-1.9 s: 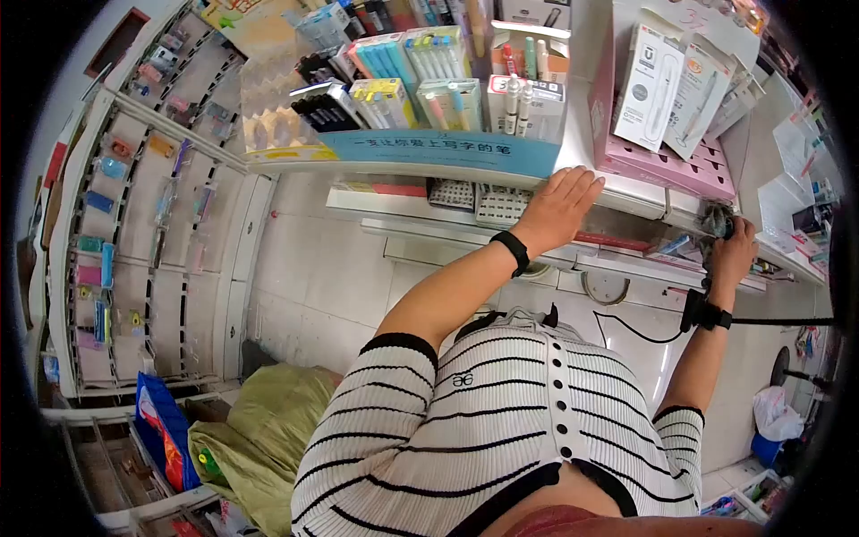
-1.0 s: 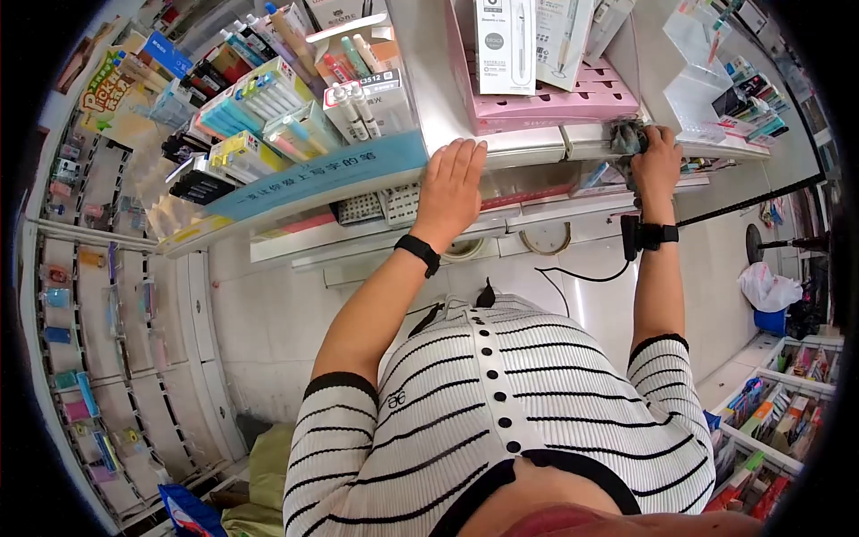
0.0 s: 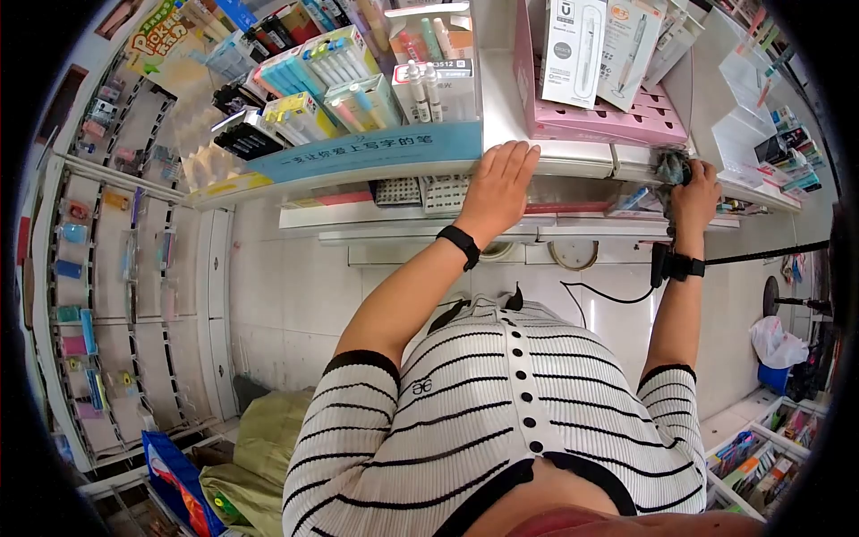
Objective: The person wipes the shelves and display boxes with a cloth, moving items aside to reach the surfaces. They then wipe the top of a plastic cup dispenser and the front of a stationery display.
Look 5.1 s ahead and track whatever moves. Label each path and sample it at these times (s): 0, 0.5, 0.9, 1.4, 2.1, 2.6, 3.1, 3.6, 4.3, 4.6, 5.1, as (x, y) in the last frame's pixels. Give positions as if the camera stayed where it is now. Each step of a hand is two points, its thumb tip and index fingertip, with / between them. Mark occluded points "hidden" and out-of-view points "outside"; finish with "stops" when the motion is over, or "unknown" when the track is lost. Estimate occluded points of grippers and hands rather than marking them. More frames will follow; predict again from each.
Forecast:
gray and teal cloth: (672, 169) (672, 168) (672, 168) (670, 168) (674, 168) (677, 169) (683, 107) (670, 73) (674, 100) (666, 116) (677, 127)
pink cardboard display box: (607, 105) (607, 105) (607, 105) (607, 105) (621, 105) (599, 99) stops
white pen box with U logo: (573, 50) (573, 50) (573, 50) (573, 50) (574, 50) (543, 36) (535, 33) stops
white and orange pen box: (629, 52) (629, 52) (629, 52) (629, 52) (629, 61) (602, 43) (595, 37) stops
gray pen box: (672, 44) (672, 44) (672, 44) (672, 44) (669, 72) (645, 56) (643, 42) stops
left hand: (519, 184)/(536, 148) (521, 188)/(536, 149) (520, 187)/(535, 149) (519, 186)/(536, 149) (583, 135)/(592, 126) (551, 119)/(560, 111) (547, 127)/(556, 109) stops
right hand: (686, 188)/(690, 161) (686, 188)/(691, 162) (685, 189)/(692, 161) (685, 189)/(691, 161) (685, 187)/(688, 165) (685, 189)/(691, 162) (686, 109)/(692, 80) (641, 89)/(636, 67) (672, 81)/(673, 66) (654, 77)/(658, 78) (660, 105)/(667, 92)

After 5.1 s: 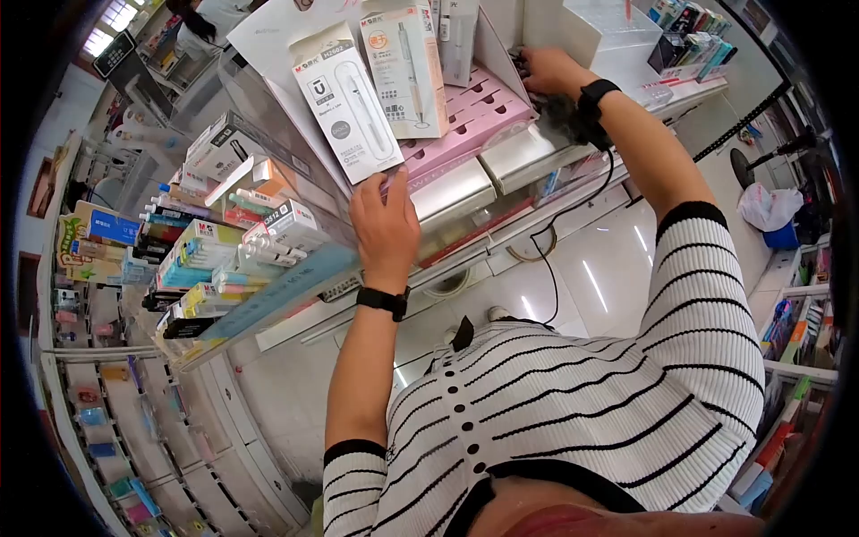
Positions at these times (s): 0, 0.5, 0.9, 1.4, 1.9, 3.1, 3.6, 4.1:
gray and teal cloth: (550, 97) (578, 134) (523, 125) (505, 134) (498, 107) (553, 91) stops
pink cardboard display box: (443, 124) (441, 125) (439, 128) (423, 132) (423, 136) (428, 133) (417, 124) (416, 126)
gray pen box: (458, 40) (458, 40) (458, 40) (458, 40) (470, 45) (425, 45) stops
right hand: (524, 82)/(526, 62) (583, 133)/(571, 110) (534, 104)/(510, 71) (482, 113)/(468, 92) (498, 85)/(486, 70) (426, 81)/(452, 77) (421, 57)/(413, 33) (417, 53)/(420, 33)

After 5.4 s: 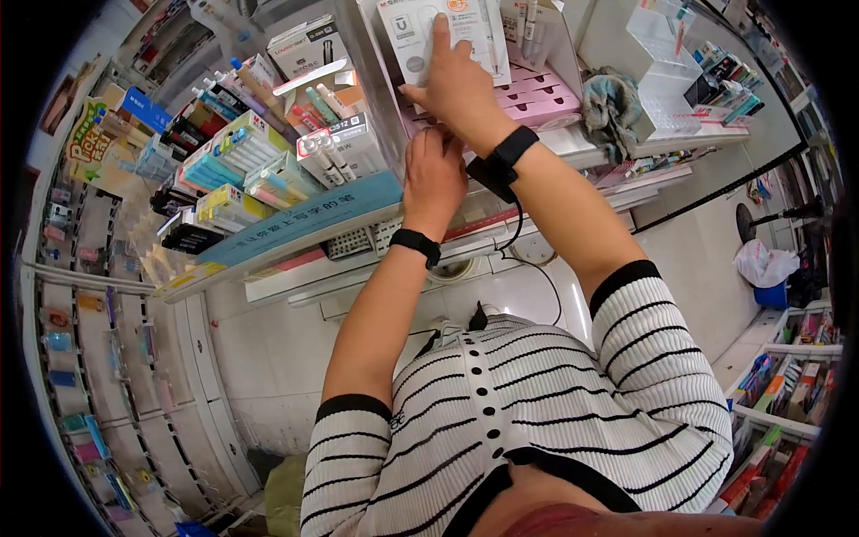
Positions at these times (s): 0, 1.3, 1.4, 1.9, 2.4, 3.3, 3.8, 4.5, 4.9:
gray and teal cloth: (611, 111) hidden hidden hidden (609, 96) (610, 123) (579, 139) (522, 97) (495, 121)
pink cardboard display box: (494, 89) (487, 90) (487, 90) (486, 93) (490, 94) (494, 91) (491, 90) (477, 103) (487, 91)
white pen box with U logo: (417, 39) (424, 51) (424, 51) (424, 51) (424, 51) (424, 51) (424, 50) (427, 55) (433, 53)
white and orange pen box: (481, 31) (481, 31) (481, 31) (481, 31) (481, 31) (481, 31) (484, 43) (480, 47) (492, 51)
gray pen box: (533, 32) (530, 35) (529, 35) (532, 39) (532, 40) (532, 40) (536, 48) (534, 41) (544, 56)
left hand: (454, 160)/(460, 137) (457, 155)/(467, 128) (456, 156)/(466, 129) (456, 155)/(466, 129) (454, 156)/(468, 129) (454, 156)/(468, 127) (453, 156)/(465, 128) (455, 175)/(401, 132) (457, 181)/(412, 131)
right hand: (404, 92)/(446, 20) (543, 6)/(543, 8) (541, 5)/(539, 4) (544, 10)/(551, 11) (608, 131)/(595, 96) (616, 143)/(607, 127) (527, 171)/(523, 159) (533, 91)/(532, 75) (429, 142)/(433, 133)

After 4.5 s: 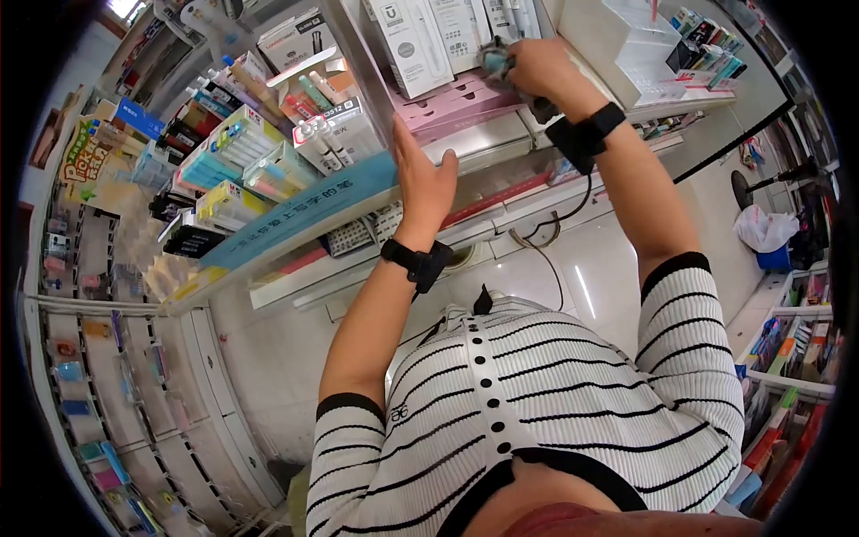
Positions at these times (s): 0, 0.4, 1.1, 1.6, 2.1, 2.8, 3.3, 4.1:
gray and teal cloth: (507, 70) (485, 91) (488, 90) (507, 102) (597, 105) (552, 120) (544, 123) (528, 147)
pink cardboard display box: (464, 82) (473, 70) (476, 69) (475, 72) (481, 81) stops
gray pen box: (513, 17) (523, 34) stops
left hand: (450, 153)/(393, 116) (452, 160)/(403, 114) (449, 160)/(406, 120) (451, 160)/(403, 120) (456, 182)/(427, 130) (400, 244)/(401, 220) (360, 357)/(359, 348) (383, 340)/(382, 336)
right hand: (517, 68)/(514, 53) (421, 122)/(424, 114) (434, 110)/(440, 104) (544, 103)/(519, 82) (607, 117)/(610, 93) (568, 136)/(567, 113) (545, 144)/(545, 123) (545, 169)/(533, 136)

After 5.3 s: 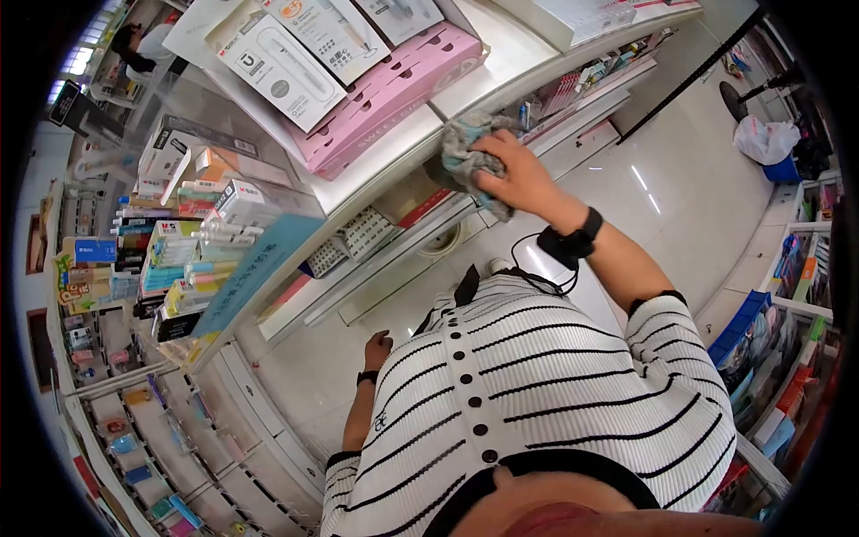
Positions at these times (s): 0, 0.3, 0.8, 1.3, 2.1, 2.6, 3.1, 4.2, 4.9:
gray and teal cloth: (472, 152) (548, 103) (490, 91) (525, 119) (338, 142) (319, 153) (442, 69) (607, 193) (570, 159)
pink cardboard display box: (376, 83) (376, 83) (376, 83) (376, 83) (376, 83) (370, 78) (362, 86) (379, 103) (376, 124)
white pen box with U logo: (278, 67) (278, 67) (278, 67) (278, 67) (278, 67) (278, 67) (278, 67) (280, 100) (304, 122)
white and orange pen box: (334, 35) (334, 35) (334, 35) (334, 35) (334, 35) (334, 35) (334, 35) (340, 65) (344, 78)
gray pen box: (401, 15) (401, 15) (401, 15) (401, 15) (401, 15) (401, 15) (401, 15) (406, 35) (387, 37)
left hand: (390, 339)/(387, 331) (394, 345)/(392, 338) (399, 356)/(399, 349) (384, 328)/(381, 318) (374, 183)/(366, 169) (383, 187)/(371, 165) (381, 187)/(370, 168) (363, 181)/(366, 170) (366, 314)/(362, 312)
right hand: (481, 175)/(475, 144) (561, 120)/(559, 87) (489, 109)/(490, 84) (531, 115)/(526, 85) (351, 132)/(328, 105) (320, 145)/(311, 132) (434, 42)/(434, 17) (618, 186)/(618, 169) (581, 150)/(577, 136)

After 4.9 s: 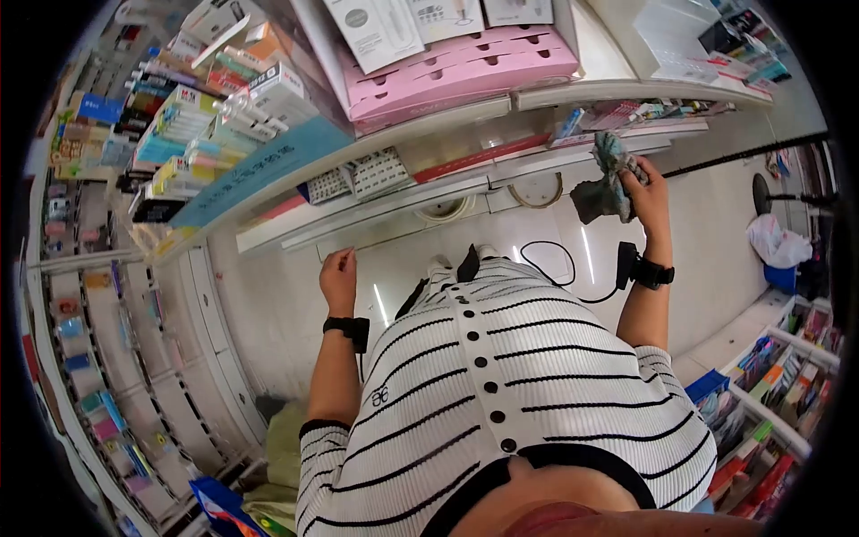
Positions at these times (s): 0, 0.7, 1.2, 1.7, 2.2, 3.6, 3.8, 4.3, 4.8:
gray and teal cloth: (608, 176) (551, 188) (489, 223) (344, 224) (313, 227) (223, 280) (220, 271) (218, 224) (216, 197)
left hand: (354, 253)/(350, 251) (373, 365)/(368, 359) (350, 377)/(348, 370) (304, 368)/(303, 361) (278, 320)/(278, 312) (243, 316)/(246, 311) (219, 283)/(233, 281) (218, 231)/(222, 225) (223, 208)/(214, 198)
right hand: (622, 172)/(622, 159) (554, 177)/(551, 163) (487, 213)/(488, 197) (347, 229)/(345, 210) (310, 237)/(316, 220) (226, 287)/(221, 272) (222, 284)/(214, 264) (259, 273)/(259, 262) (302, 280)/(305, 272)

